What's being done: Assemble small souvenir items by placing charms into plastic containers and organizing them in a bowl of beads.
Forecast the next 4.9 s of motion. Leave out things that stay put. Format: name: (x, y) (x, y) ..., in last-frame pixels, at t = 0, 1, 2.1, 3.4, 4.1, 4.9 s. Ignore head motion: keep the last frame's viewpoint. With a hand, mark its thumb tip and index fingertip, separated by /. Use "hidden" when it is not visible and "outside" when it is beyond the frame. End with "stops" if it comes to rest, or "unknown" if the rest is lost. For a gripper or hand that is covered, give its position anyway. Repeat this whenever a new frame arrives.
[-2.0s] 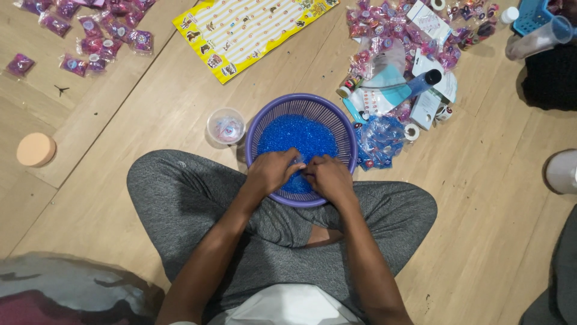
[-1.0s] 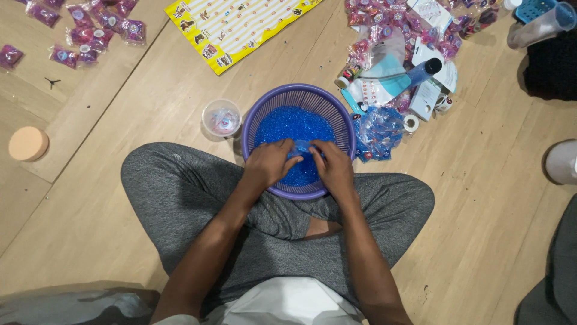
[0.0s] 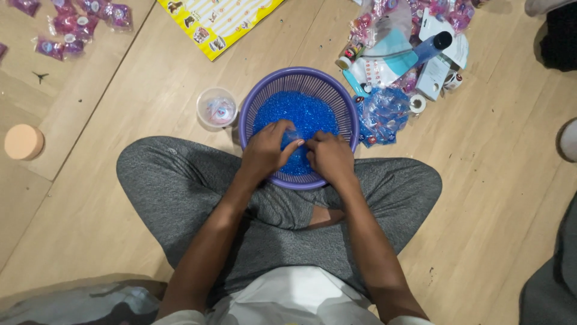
right hand: (310, 153)/(307, 149) (317, 136)/(312, 129) (307, 154)/(303, 147) (310, 137)/(306, 131) (312, 141)/(304, 132) (311, 147)/(306, 142)

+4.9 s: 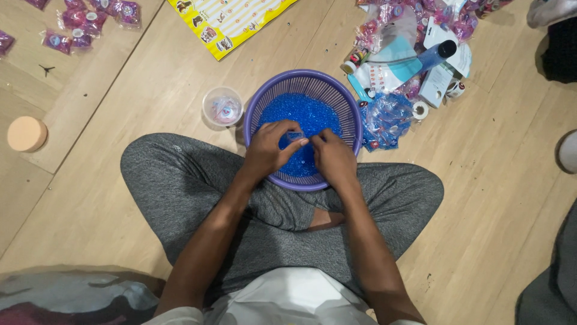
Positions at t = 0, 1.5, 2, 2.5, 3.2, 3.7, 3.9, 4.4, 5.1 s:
clear plastic spoon: hidden (307, 137) (314, 128) (309, 132) (303, 150) (314, 138) (313, 134) (309, 135) (316, 129)
right hand: (316, 149)/(311, 144) (318, 140)/(313, 132) (323, 136)/(320, 126) (318, 139)/(315, 131) (313, 151)/(308, 147) (326, 138)/(320, 135) (324, 135)/(320, 130) (319, 138)/(318, 133) (323, 135)/(323, 130)

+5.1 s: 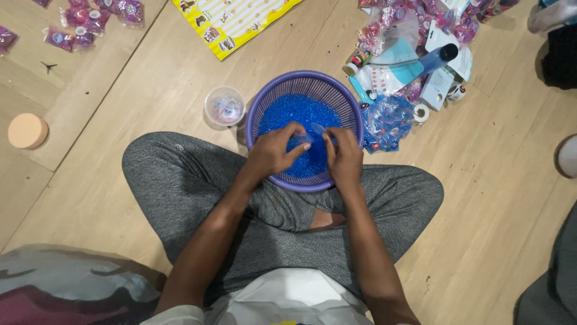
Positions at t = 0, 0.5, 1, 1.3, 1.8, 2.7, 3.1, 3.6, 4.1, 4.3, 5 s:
left hand: (308, 148)/(306, 135) (306, 136)/(301, 126) (307, 142)/(305, 128) (310, 145)/(306, 129) (306, 139)/(306, 136) (302, 135)/(302, 132) stops
right hand: (326, 136)/(326, 131) (324, 145)/(322, 136) (312, 139)/(309, 131) (314, 135)/(312, 134) (308, 139)/(308, 138) (309, 139)/(310, 135) (314, 138)/(315, 134) (313, 140)/(315, 137) stops

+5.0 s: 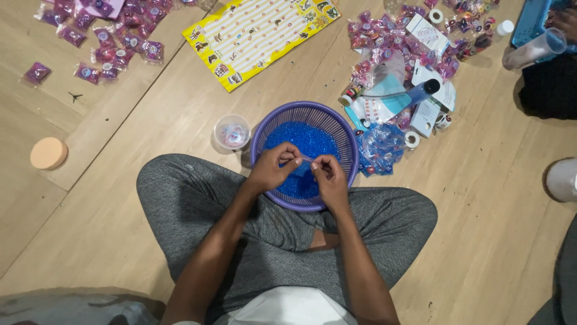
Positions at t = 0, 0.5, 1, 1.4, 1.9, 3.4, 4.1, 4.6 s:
clear plastic spoon: hidden hidden (321, 177) (321, 177) (321, 177) (308, 166) stops
small clear zip bag with round sticker: (303, 166) (306, 163) (326, 150) (378, 119) (372, 127) (369, 123) stops
left hand: (301, 160)/(300, 156) (302, 157)/(302, 154) (305, 163)/(310, 154) (303, 164)/(308, 155) (296, 160)/(305, 153) (227, 128)/(226, 121) (225, 120)/(223, 117) (222, 124)/(229, 117)
right hand: (313, 163)/(315, 163) (316, 160)/(318, 151) (333, 152)/(334, 143) (386, 121)/(387, 112) (382, 129)/(380, 122) (315, 168)/(311, 161) stops

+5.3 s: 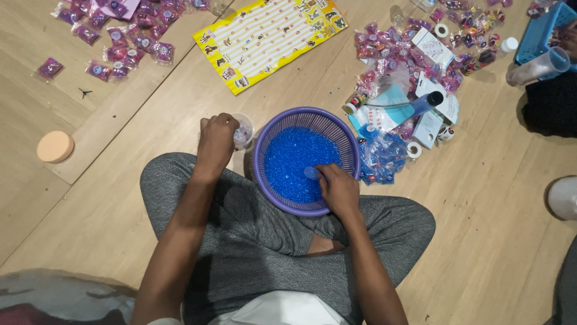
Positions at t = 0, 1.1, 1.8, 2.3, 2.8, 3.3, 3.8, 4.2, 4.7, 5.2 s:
clear plastic spoon: (312, 173) (311, 173) (325, 165) (334, 172) (337, 171) (337, 172) (330, 175) (320, 183) (320, 178) (324, 178)
small clear zip bag with round sticker: hidden (231, 129) (291, 152) (313, 164) (315, 162) (315, 164) (312, 161) (308, 179) (307, 165) (311, 178)
left hand: (229, 135)/(238, 130) (234, 125)/(238, 115) (284, 145)/(281, 137) (308, 160)/(306, 154) (302, 159)/(302, 148) (301, 155)/(304, 153) (298, 155)/(301, 149) (310, 176)/(315, 171) (308, 174)/(309, 172) (311, 187)/(318, 167)
right hand: (319, 176)/(315, 168) (319, 176)/(315, 169) (310, 175)/(323, 159) (319, 171)/(319, 168) (326, 168)/(324, 169) (326, 170)/(325, 172) (317, 172)/(320, 174) (314, 187)/(311, 181) (312, 182)/(313, 173) (315, 181)/(314, 179)

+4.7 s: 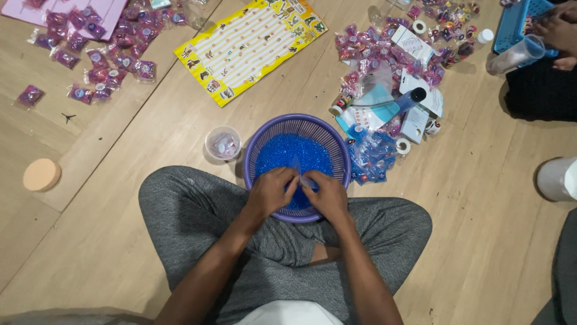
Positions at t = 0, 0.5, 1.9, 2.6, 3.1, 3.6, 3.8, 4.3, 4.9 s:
clear plastic spoon: (309, 183) (312, 184) (311, 181) (315, 170) (305, 180) (297, 188) (304, 179) (303, 173) (305, 171)
small clear zip bag with round sticker: (296, 172) (301, 184) (301, 183) (295, 183) (293, 176) stops
left hand: (298, 180)/(299, 178) (301, 193)/(307, 172) (303, 196)/(303, 181) (299, 190)/(302, 176) (294, 183)/(295, 166) (292, 180)/(293, 164) (291, 178)/(291, 164) (295, 184)/(292, 167) (296, 180)/(293, 164)
right hand: (303, 187)/(302, 178) (305, 186)/(304, 184) (304, 186)/(309, 187) (305, 183)/(310, 169) (312, 187)/(305, 178) (307, 188)/(305, 186) (313, 183)/(310, 179) (315, 177)/(310, 172) (314, 180)/(310, 168)

